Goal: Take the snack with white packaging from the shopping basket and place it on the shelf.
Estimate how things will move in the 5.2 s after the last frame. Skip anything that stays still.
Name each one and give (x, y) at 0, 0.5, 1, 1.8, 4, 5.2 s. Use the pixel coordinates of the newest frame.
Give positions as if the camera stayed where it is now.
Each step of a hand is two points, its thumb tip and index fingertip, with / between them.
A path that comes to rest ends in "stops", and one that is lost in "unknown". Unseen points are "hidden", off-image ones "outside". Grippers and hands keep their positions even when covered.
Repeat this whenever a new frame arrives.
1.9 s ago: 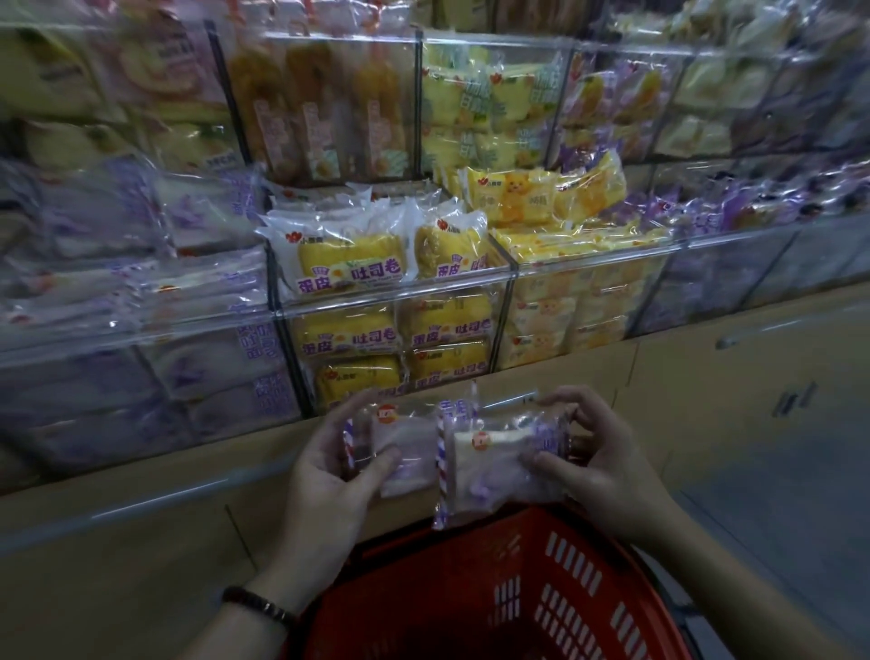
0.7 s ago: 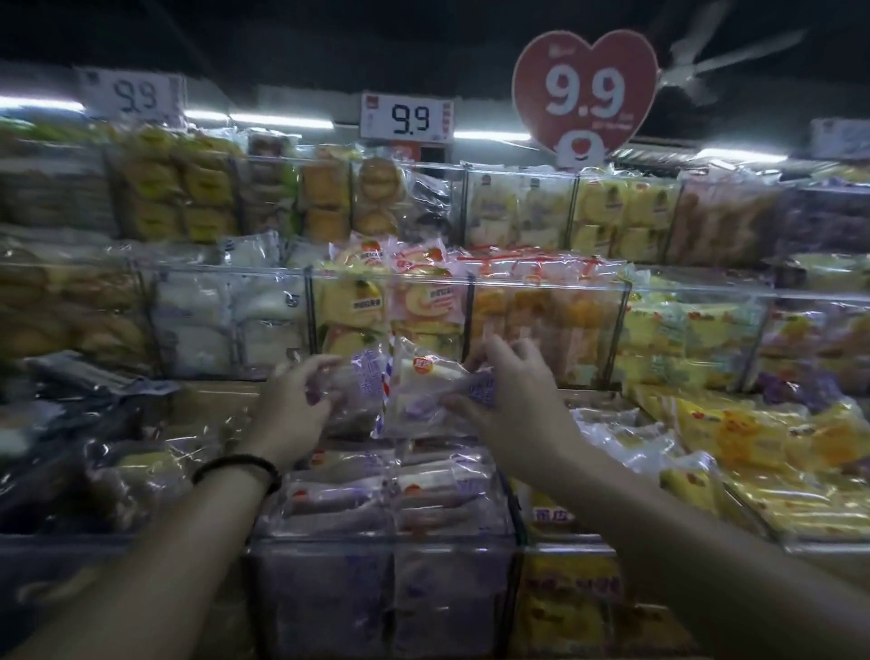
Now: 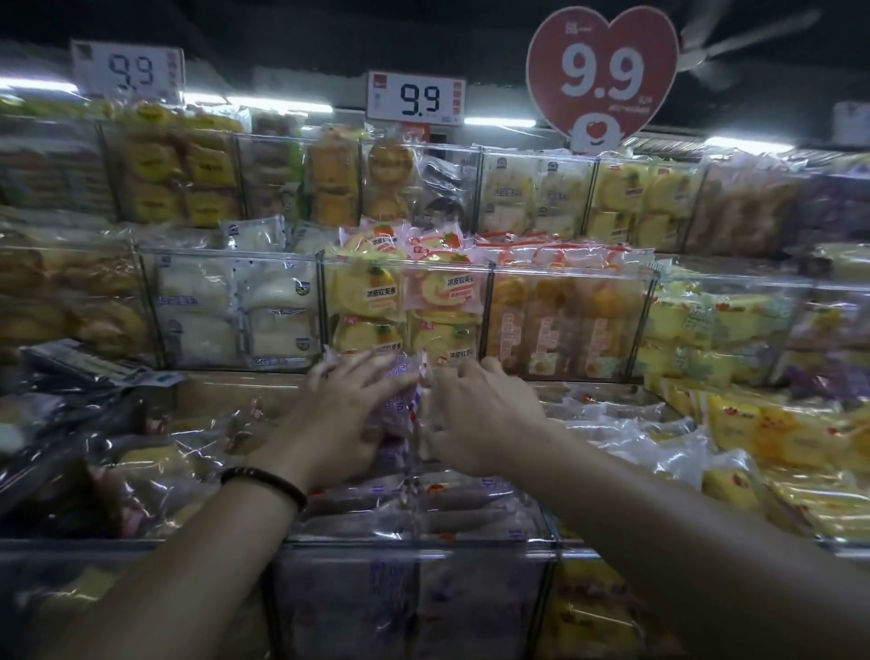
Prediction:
white snack packet with purple print: (385, 401) (386, 399) (382, 389) (365, 396) stops
white snack packet with purple print: (435, 404) (427, 396) (432, 393) (458, 411) stops
left hand: (385, 429)/(417, 362) (399, 426)/(410, 351) (404, 423)/(396, 339) outside outside outside
right hand: (425, 423)/(437, 368) (424, 422)/(457, 357) (412, 415)/(456, 360) outside outside outside

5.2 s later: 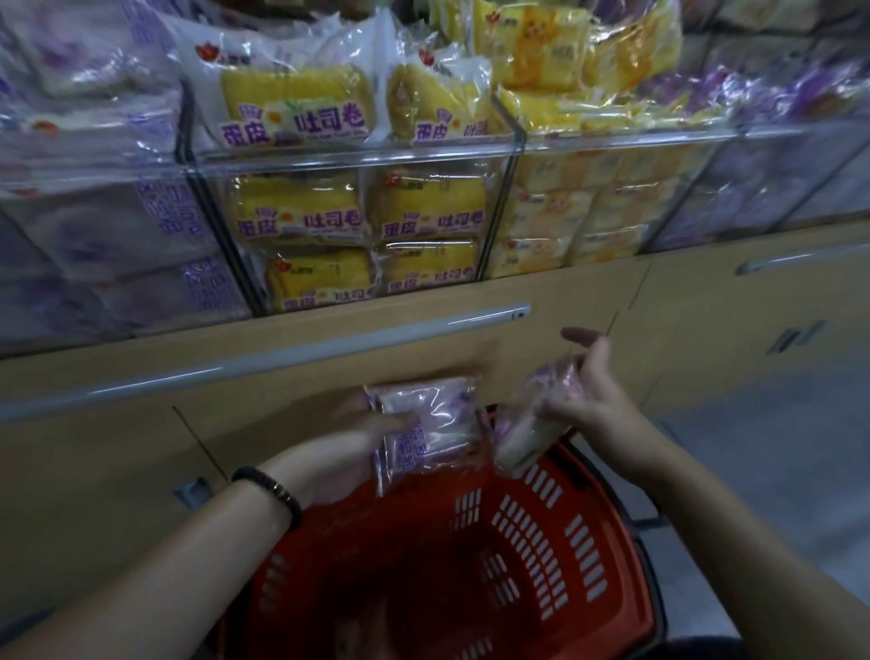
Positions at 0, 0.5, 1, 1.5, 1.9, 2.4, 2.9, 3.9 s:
white snack packet with purple print: (428, 429) (414, 411) (416, 421) (405, 424) (397, 426) (243, 453) outside outside
white snack packet with purple print: (533, 416) (546, 398) (518, 400) (470, 402) (450, 442) (320, 483) outside outside
left hand: (417, 424)/(426, 417) (418, 399)/(417, 398) (421, 397)/(417, 379) (442, 433)/(443, 419) (418, 464)/(416, 390) (284, 456)/(309, 376) outside outside
right hand: (537, 406)/(559, 336) (569, 391)/(545, 354) (536, 383)/(517, 366) (493, 395)/(479, 377) (451, 428)/(462, 363) (314, 522)/(293, 386) outside (103, 25)/outside

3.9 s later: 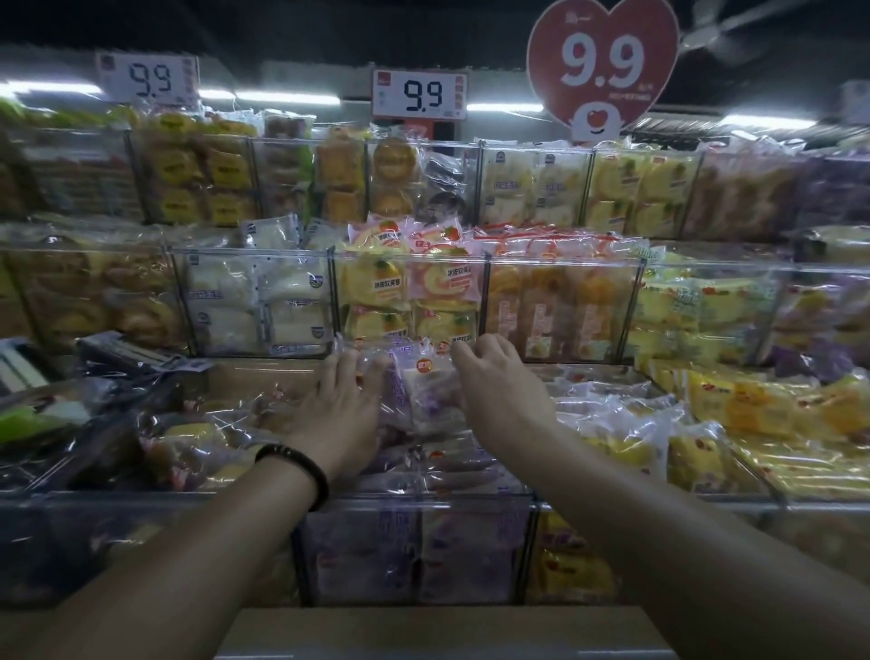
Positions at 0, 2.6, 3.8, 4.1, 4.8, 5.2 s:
white snack packet with purple print: (438, 389) hidden (457, 397) stops
white snack packet with purple print: hidden outside outside outside (494, 509) (378, 402)
left hand: (388, 429)/(383, 356) outside outside outside (452, 529)/(428, 486) (341, 405)/(343, 346)
right hand: (480, 401)/(461, 356) outside outside outside (556, 525)/(588, 498) (410, 397)/(427, 360)

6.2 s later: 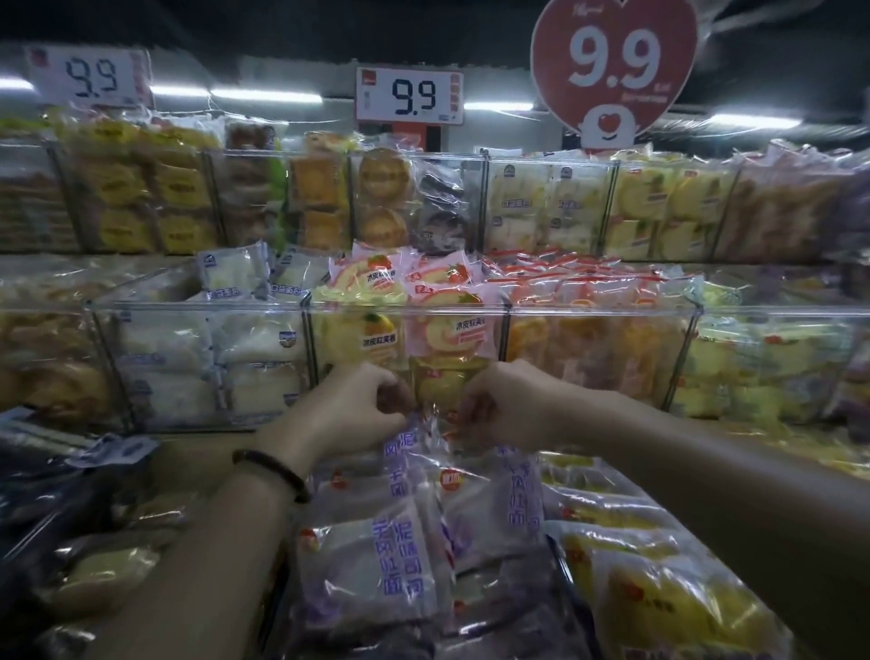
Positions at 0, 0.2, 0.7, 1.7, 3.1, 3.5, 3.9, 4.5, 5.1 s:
white snack packet with purple print: (459, 438) (458, 438) (474, 421) (451, 434) (480, 435) (457, 432) (453, 439) (446, 442) hidden
white snack packet with purple print: (362, 483) (362, 483) (362, 483) (362, 483) (362, 483) (362, 483) (362, 483) (362, 483) (388, 464)
white snack packet with purple print: (485, 506) (485, 506) (485, 506) (485, 506) (485, 506) (485, 506) (485, 506) (485, 506) (472, 492)
left hand: (409, 419)/(414, 412) (401, 428)/(414, 407) (394, 430)/(410, 409) (388, 436)/(416, 406) (404, 445)/(421, 410) (384, 458)/(416, 412) (388, 467)/(422, 417) (414, 454)/(421, 430) (384, 492)/(395, 464)
right hand: (476, 423)/(462, 420) (458, 434)/(447, 420) (456, 418)/(457, 407) (452, 423)/(457, 423) (474, 412)/(474, 409) (451, 424)/(460, 419) (477, 417)/(471, 416) (463, 435)/(469, 425) (456, 530)/(438, 454)

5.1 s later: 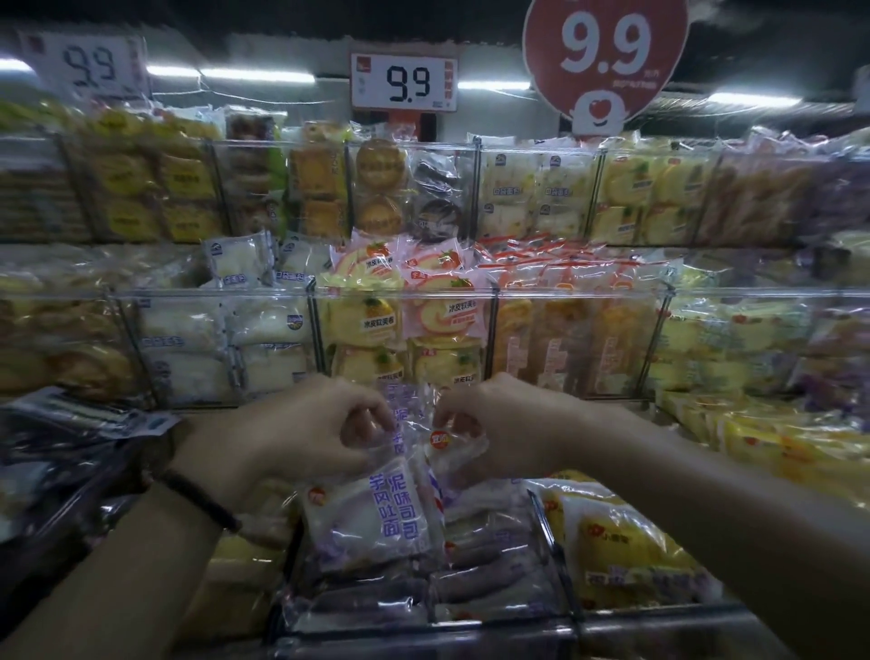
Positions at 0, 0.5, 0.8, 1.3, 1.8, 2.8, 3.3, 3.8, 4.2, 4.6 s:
white snack packet with purple print: (462, 456) (456, 432) (451, 437) (458, 436) (449, 446) (471, 456) (469, 459) (455, 450) (450, 455) (456, 444)
white snack packet with purple print: (367, 514) (367, 514) (367, 514) (367, 514) (367, 514) (360, 485) (363, 490) (377, 486) (374, 471) (367, 457)
left hand: (384, 455)/(393, 432) (362, 434)/(394, 401) (386, 440)/(399, 399) (379, 450)/(393, 420) (377, 454)/(400, 420) (322, 511)/(346, 472) (382, 520)/(381, 445) (442, 509)/(410, 405) (449, 512)/(424, 412) (449, 507)/(406, 427)
right hand: (448, 485)/(432, 423) (489, 419)/(464, 383) (491, 436)/(451, 396) (501, 432)/(473, 396) (473, 474)/(443, 424) (405, 514)/(434, 471) (422, 490)/(443, 497) (472, 459)/(458, 407) (466, 453)/(444, 411) (479, 465)/(461, 403)

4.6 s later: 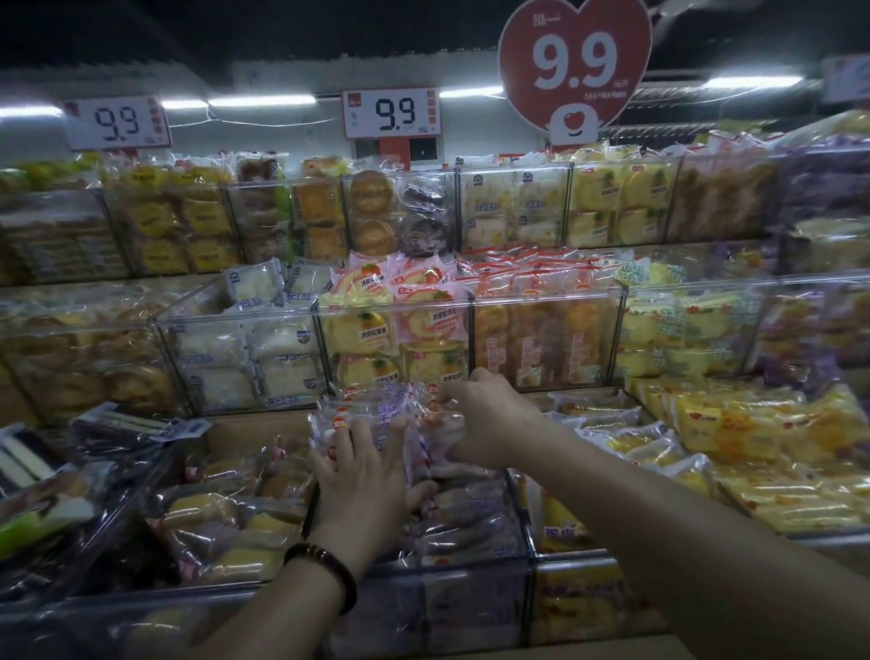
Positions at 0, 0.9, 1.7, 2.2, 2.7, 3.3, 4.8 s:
white snack packet with purple print: (440, 430) (437, 437) (459, 434) stops
white snack packet with purple print: (367, 444) (367, 446) (364, 453) (379, 458) stops
left hand: (435, 481)/(397, 418) (433, 488)/(367, 437) (421, 492)/(406, 501) (443, 474)/(421, 493) (569, 399)/(574, 398) (591, 419)/(579, 422) (544, 413)/(541, 408)
right hand: (457, 445)/(443, 395) (449, 446)/(448, 445) (564, 412)/(570, 423) (611, 401)/(615, 406) (625, 404)/(613, 400) (576, 422)/(571, 415) (606, 384)/(609, 388)

